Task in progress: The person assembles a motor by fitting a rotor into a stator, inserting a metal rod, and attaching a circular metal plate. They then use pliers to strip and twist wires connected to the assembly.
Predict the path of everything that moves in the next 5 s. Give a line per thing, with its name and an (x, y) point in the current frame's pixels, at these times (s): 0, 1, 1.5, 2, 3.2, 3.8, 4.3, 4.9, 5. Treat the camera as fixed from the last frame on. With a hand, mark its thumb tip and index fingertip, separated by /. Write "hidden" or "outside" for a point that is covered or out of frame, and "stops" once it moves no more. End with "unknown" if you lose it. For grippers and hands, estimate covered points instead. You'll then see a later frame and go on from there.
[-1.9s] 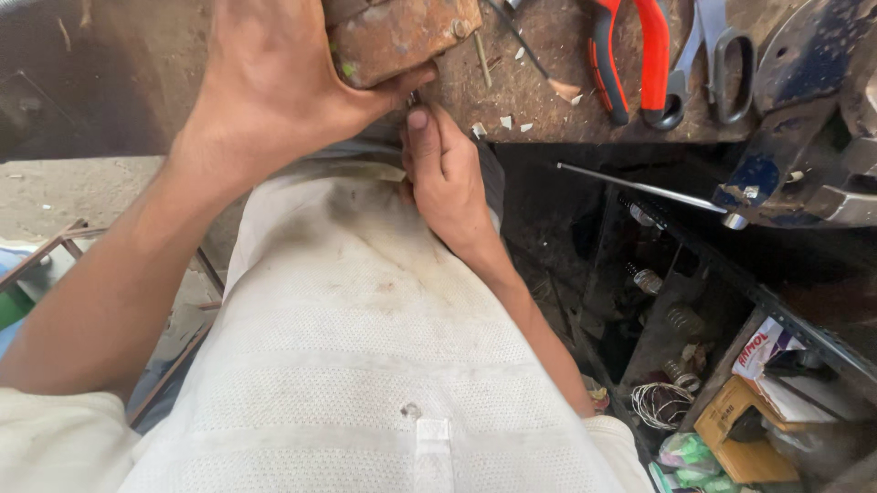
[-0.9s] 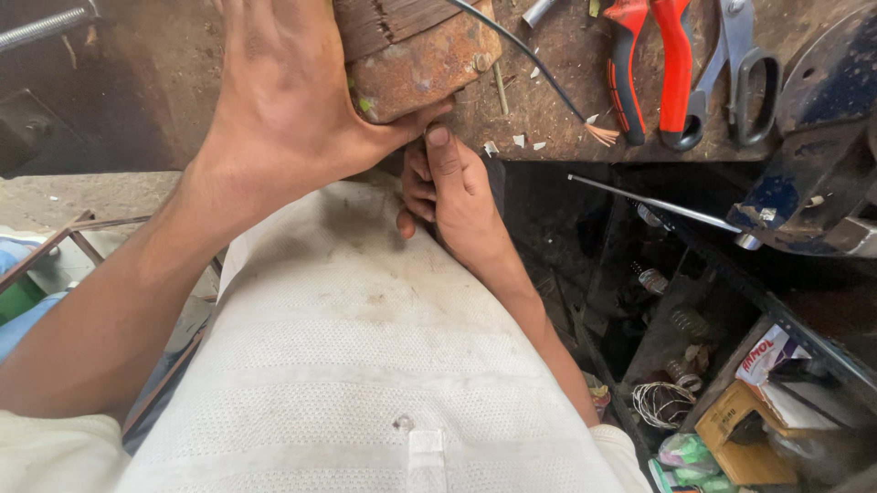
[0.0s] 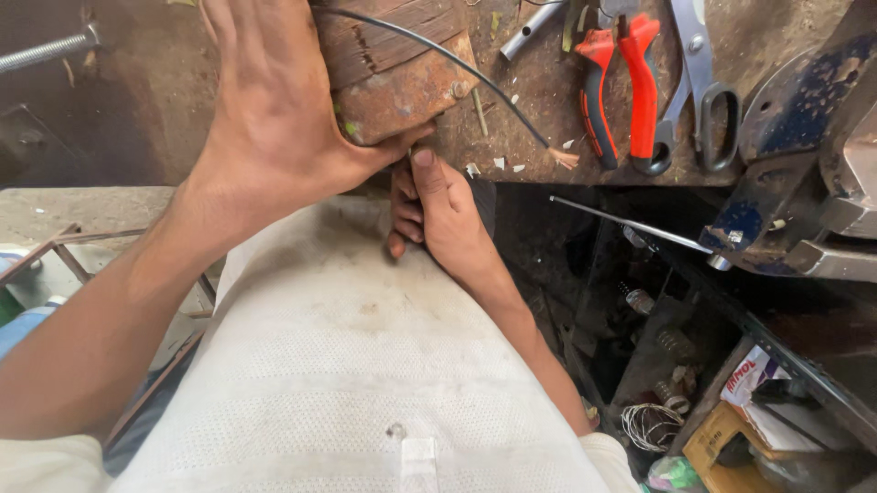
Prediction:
rusty electric motor with wires: (395, 58) (360, 12) (364, 11) outside outside outside (373, 13) (354, 21) (351, 19)
long brass-coloured bolt: (480, 112) hidden hidden hidden (471, 95) (462, 58) (461, 87) hidden hidden
left hand: (391, 130)/outside (397, 109)/outside (401, 110)/outside (404, 105)/outside (410, 102)/outside (400, 104)/outside (397, 111)/outside (397, 122)/outside (393, 120)/outside
right hand: (429, 144)/(413, 190) (454, 94)/(480, 56) unknown

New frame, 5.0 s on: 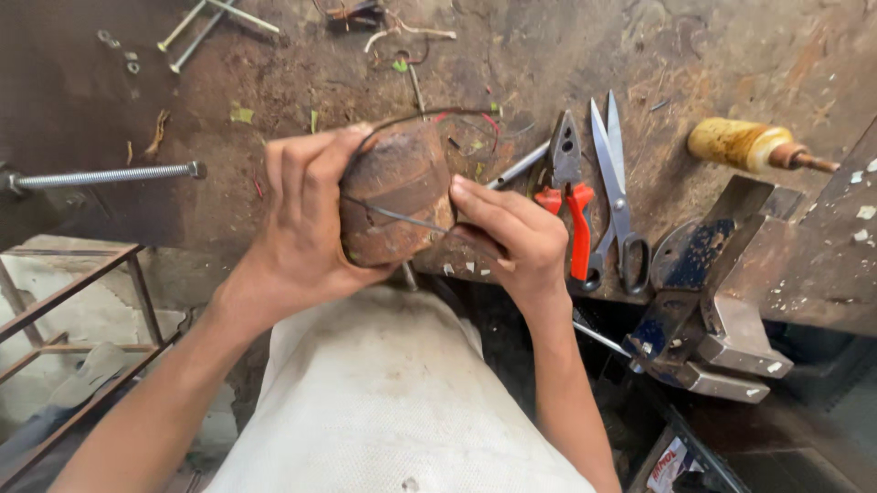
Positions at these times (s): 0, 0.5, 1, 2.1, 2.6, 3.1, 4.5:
rusty electric motor with wires: (395, 192) (380, 192) (380, 201) (394, 219) (386, 223) (358, 210) (327, 161)
long grey steel bolt: (203, 34) (203, 34) (203, 34) (203, 34) (203, 34) (203, 34) (314, 253)
left hand: (408, 250)/(358, 132) (396, 248)/(364, 155) (402, 272)/(359, 170) (429, 256)/(362, 147) (429, 268)/(353, 147) (217, 156)/(180, 119) (322, 292)/(320, 280)
right hand: (451, 227)/(458, 187) (445, 241)/(452, 195) (446, 249)/(454, 199) (460, 239)/(403, 167) (453, 236)/(405, 176) (445, 236)/(397, 178) (437, 190)/(362, 135)

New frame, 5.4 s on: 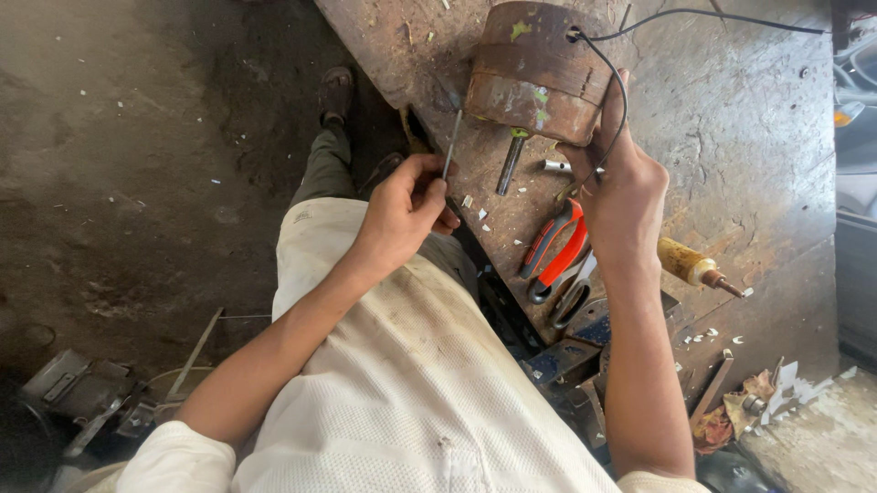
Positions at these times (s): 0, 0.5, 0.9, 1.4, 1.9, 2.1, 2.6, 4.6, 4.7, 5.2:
rusty electric motor with wires: (539, 74) (545, 67) (550, 60) (559, 43) (576, 24) (575, 8) (588, 49) (582, 83) (586, 90) (547, 106)
long grey steel bolt: (451, 148) (461, 144) (460, 137) (456, 143) (475, 124) (469, 116) (467, 124) hidden hidden hidden
left hand: (446, 181)/(454, 167) (451, 186)/(463, 173) (452, 174)/(459, 159) (463, 133)/(462, 121) (478, 94)/(486, 91) (479, 89)/(482, 80) (485, 86)/(491, 85) (519, 148)/(516, 92) (520, 157)/(527, 73) (474, 150)/outside
right hand: (571, 151)/(622, 73) (573, 143)/(627, 63) (580, 141)/(640, 57) (600, 134)/(670, 27) (602, 110)/(677, 3) (616, 105)/outside (615, 140)/(700, 44) (608, 80)/(668, 11) (607, 86)/(674, 14) (567, 179)/(653, 60)

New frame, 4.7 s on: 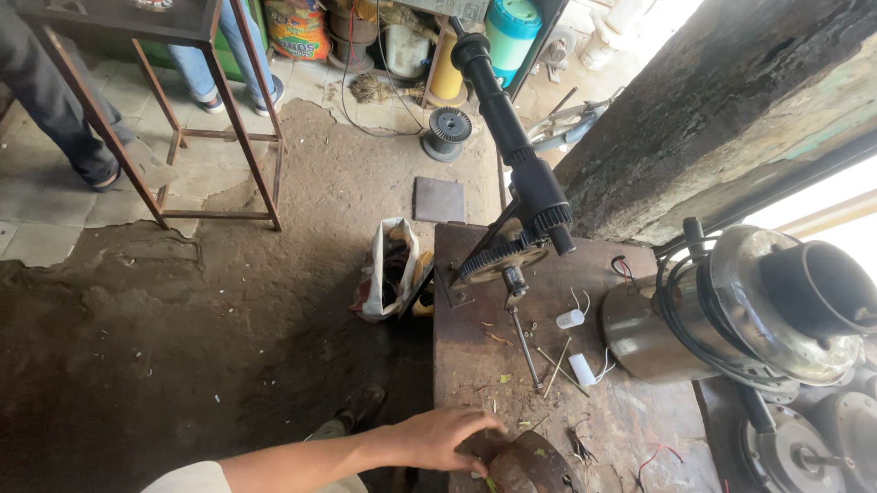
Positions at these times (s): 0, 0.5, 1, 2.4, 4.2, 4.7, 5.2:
rusty electric motor with wires: (529, 468) (507, 460) (479, 468) outside hidden hidden (523, 462)
left hand: (482, 483)/(503, 434) (456, 461)/(519, 401) (429, 478)/(491, 415) outside/(530, 450) unknown
right hand: (543, 473)/(589, 452) outside/(571, 470) outside/(536, 478) outside/(552, 490) unknown

